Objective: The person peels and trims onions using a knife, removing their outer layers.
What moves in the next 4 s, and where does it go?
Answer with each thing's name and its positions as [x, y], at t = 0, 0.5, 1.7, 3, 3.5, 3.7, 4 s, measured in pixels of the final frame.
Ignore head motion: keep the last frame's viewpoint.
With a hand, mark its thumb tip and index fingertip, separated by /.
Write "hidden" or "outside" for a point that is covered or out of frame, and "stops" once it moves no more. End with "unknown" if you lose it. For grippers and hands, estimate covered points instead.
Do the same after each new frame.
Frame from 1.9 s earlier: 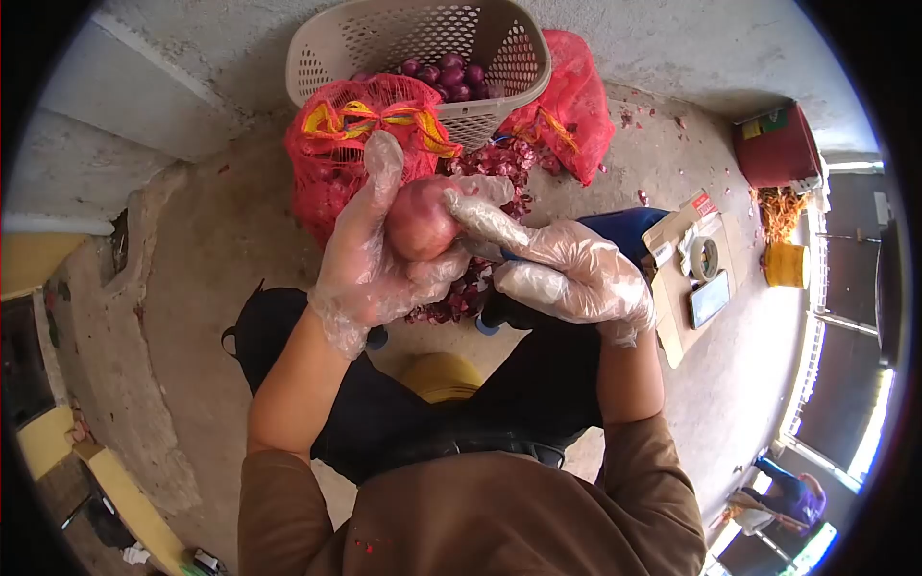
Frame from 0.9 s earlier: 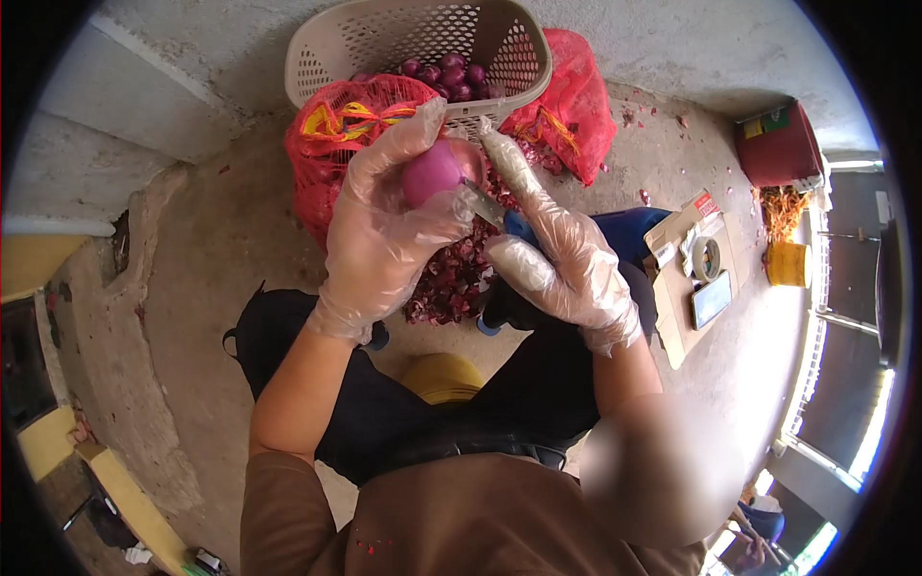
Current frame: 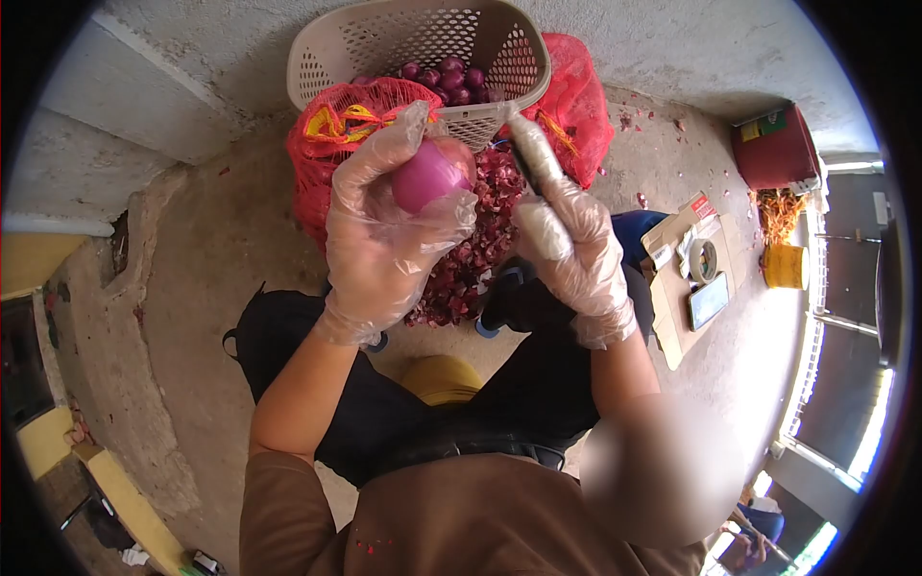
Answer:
blue-handled knife: [530, 180] [514, 222] [502, 227] [496, 203] [506, 223] [500, 222] [504, 197]
left hand: [467, 224]/[413, 133] [458, 217]/[433, 134] [436, 197]/[435, 122] [423, 180]/[450, 137] [429, 189]/[436, 132] [436, 196]/[432, 133] [442, 200]/[439, 134]
right hand: [512, 217]/[507, 130] [499, 246]/[497, 139] [486, 256]/[486, 144] [487, 215]/[480, 134] [493, 240]/[496, 130] [487, 241]/[473, 150] [495, 216]/[488, 138]

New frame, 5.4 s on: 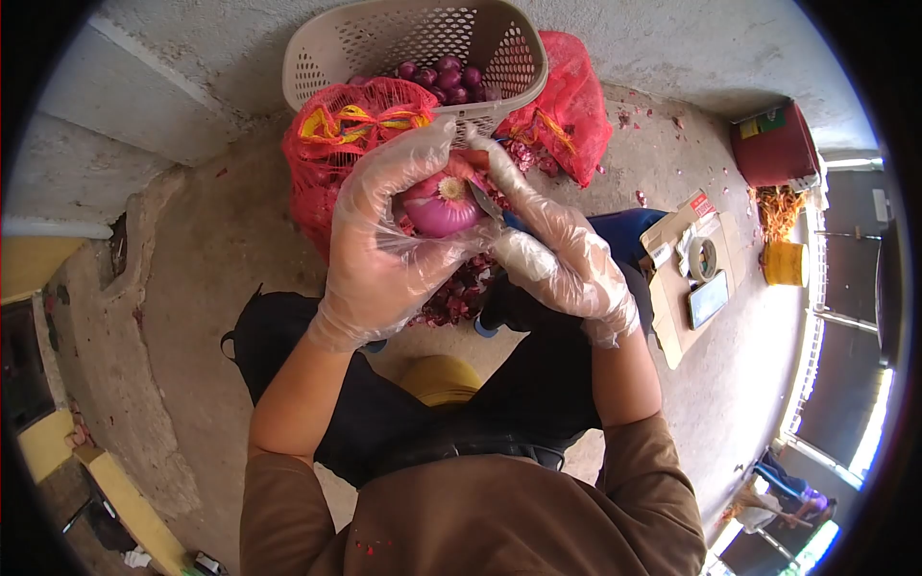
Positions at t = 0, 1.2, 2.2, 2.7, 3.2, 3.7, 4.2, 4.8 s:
red onion: [441, 197] [388, 163] [436, 185] [437, 183] [424, 172] [440, 184] [429, 180] [430, 184]
blue-handled knife: [506, 217] [539, 183] [487, 206] [494, 200] [500, 220] [500, 195] [495, 220] [486, 206]
left hand: [477, 236]/[444, 150] [326, 152]/[371, 108] [423, 181]/[434, 131] [407, 184]/[437, 137] [443, 197]/[397, 117] [447, 207]/[424, 134] [440, 223]/[404, 128] [448, 214]/[409, 132]
right hand: [496, 242]/[487, 140] [527, 203]/[514, 134] [480, 223]/[477, 138] [483, 220]/[477, 144] [488, 243]/[494, 133] [492, 219]/[487, 142] [488, 243]/[485, 142] [478, 230]/[472, 149]

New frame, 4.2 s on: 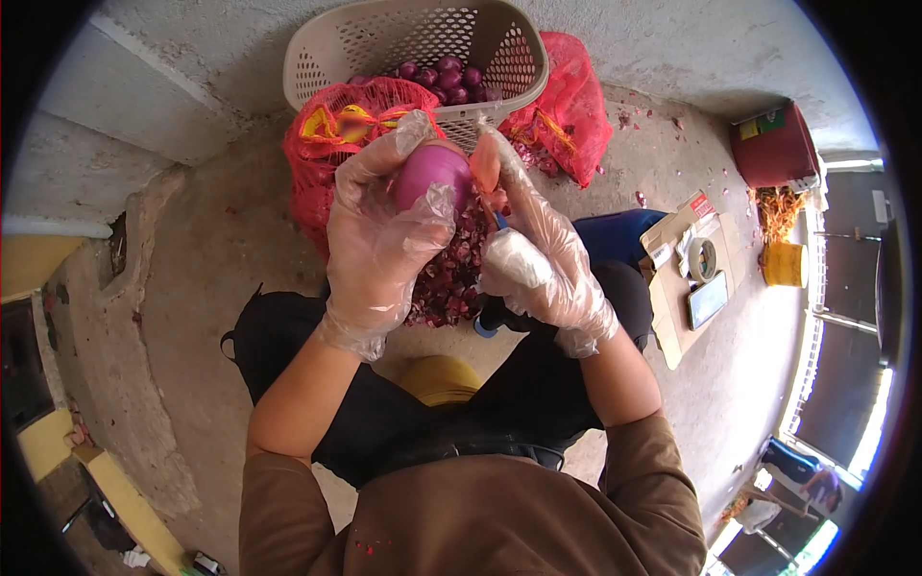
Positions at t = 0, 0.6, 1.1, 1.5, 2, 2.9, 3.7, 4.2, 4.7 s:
red onion: [432, 179] [433, 183] [436, 183] [449, 188] [438, 192] [421, 184] [406, 197] stops
blue-handled knife: [498, 219] [489, 205] [501, 199] [515, 186] [537, 169] [505, 219] [482, 234] [467, 239] [462, 236]
left hand: [443, 222]/[407, 127] [451, 212]/[412, 131] [424, 189]/[432, 126] [425, 200]/[438, 132] [415, 185]/[449, 114] [369, 174]/[424, 157] [337, 153]/[416, 151] [333, 145]/[420, 136] [334, 146]/[420, 136]
right hand: [491, 242]/[488, 142] [481, 229]/[475, 148] [488, 219]/[485, 139] [503, 205]/[497, 130] [528, 194]/[528, 116] [486, 239]/[504, 125] [467, 263]/[461, 154] [451, 269]/[449, 164] [450, 262]/[434, 165]

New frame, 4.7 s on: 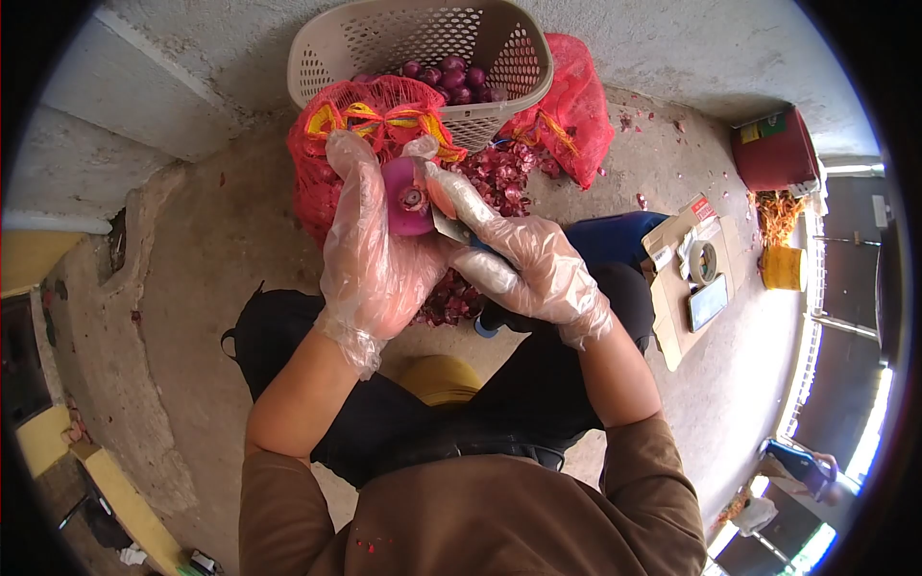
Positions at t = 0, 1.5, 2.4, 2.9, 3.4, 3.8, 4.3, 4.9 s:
red onion: [411, 194] [414, 197] [438, 191] [433, 188] [429, 194] stops
blue-handled knife: [470, 236] [470, 233] [513, 191] [511, 218] [495, 224] stops
left hand: [342, 143]/[428, 135] [336, 147]/[434, 137] [400, 161]/[435, 147] [381, 157]/[442, 143] [395, 159]/[449, 153] [398, 156]/[454, 156] [404, 164]/[458, 161] [400, 157]/[459, 164]
right hand: [456, 262]/[443, 165] [460, 258]/[447, 161] [498, 216]/[496, 137] [496, 242]/[510, 126] [479, 249]/[492, 132] [479, 254]/[483, 140] [484, 252]/[485, 140] [485, 257]/[471, 153]

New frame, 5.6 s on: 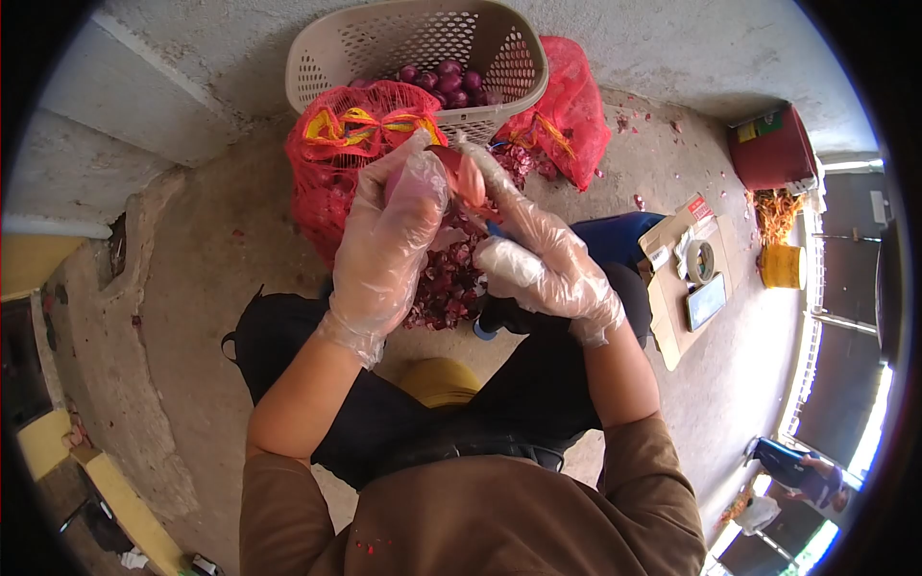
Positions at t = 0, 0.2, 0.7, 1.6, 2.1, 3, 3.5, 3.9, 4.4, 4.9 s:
red onion: [416, 187] [415, 188] [412, 186] [420, 193] [424, 198] [428, 200] [438, 196] [446, 197] [402, 206] [422, 223]
blue-handled knife: [491, 228] [482, 231] [480, 230] [484, 229] [488, 233] [505, 198] [497, 224] [519, 186] [527, 176] [505, 207]
left hand: [419, 185]/[428, 142] [427, 191]/[433, 150] [427, 208]/[416, 124] [397, 198]/[420, 139] [400, 187]/[426, 152] [390, 187]/[430, 146] [412, 191]/[450, 142] [422, 189]/[437, 141] [373, 181]/[429, 133] [425, 188]/[451, 147]
right hand: [483, 251]/[472, 157] [473, 260]/[459, 166] [467, 257]/[454, 170] [468, 258]/[472, 147] [475, 259]/[476, 145] [493, 226]/[482, 154] [502, 247]/[485, 152] [513, 209]/[494, 154] [526, 197]/[512, 147] [520, 212]/[494, 169]

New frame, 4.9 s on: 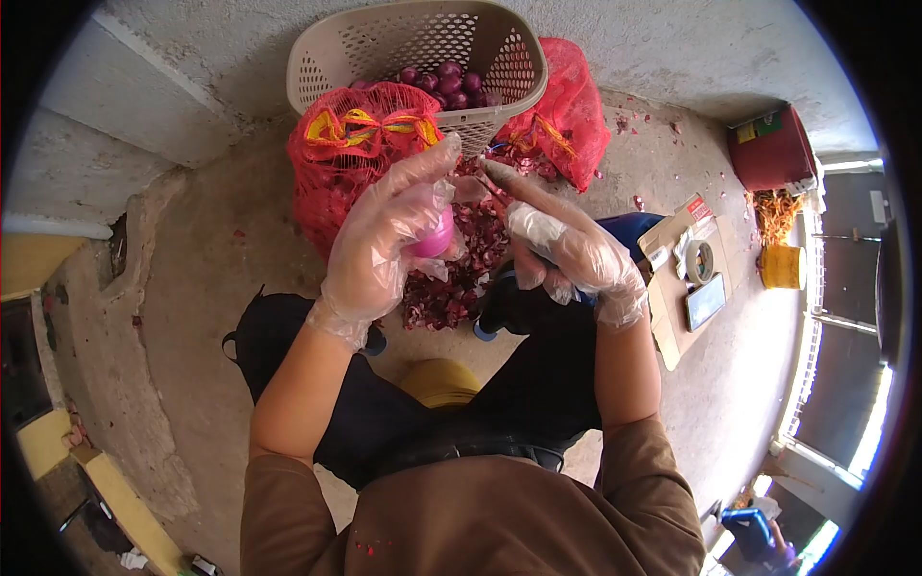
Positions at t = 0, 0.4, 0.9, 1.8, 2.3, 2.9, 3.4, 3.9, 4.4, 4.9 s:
red onion: [422, 222] [424, 226] [426, 223] [441, 245] [438, 235] [429, 204] [459, 189] [482, 118] hidden hidden
blue-handled knife: [504, 206] [505, 205] [511, 202] [515, 196] [537, 183] [521, 210] [491, 189] [525, 108] [534, 113] [497, 126]
red mesh onion sack with yellow drawstring: [356, 161] [356, 161] [356, 161] [356, 161] [356, 161] [356, 161] [356, 161] [356, 161] [366, 179] [365, 177]
left hand: [425, 187]/[451, 147] [428, 189]/[460, 155] [429, 186]/[454, 153] [444, 225]/[485, 203] [445, 209]/[470, 182] [412, 168]/[449, 157] [431, 175]/[457, 161] [420, 179]/[409, 160] [384, 199]/[372, 180] [378, 174]/[371, 144]
right hand: [518, 210]/[493, 169] [513, 216]/[494, 170] [513, 223]/[498, 158] [502, 227]/[504, 154] [518, 205]/[536, 151] [515, 233]/[522, 177] [450, 231]/[480, 142] [485, 115]/[490, 100] [517, 116]/[522, 101] [508, 141]/[492, 112]

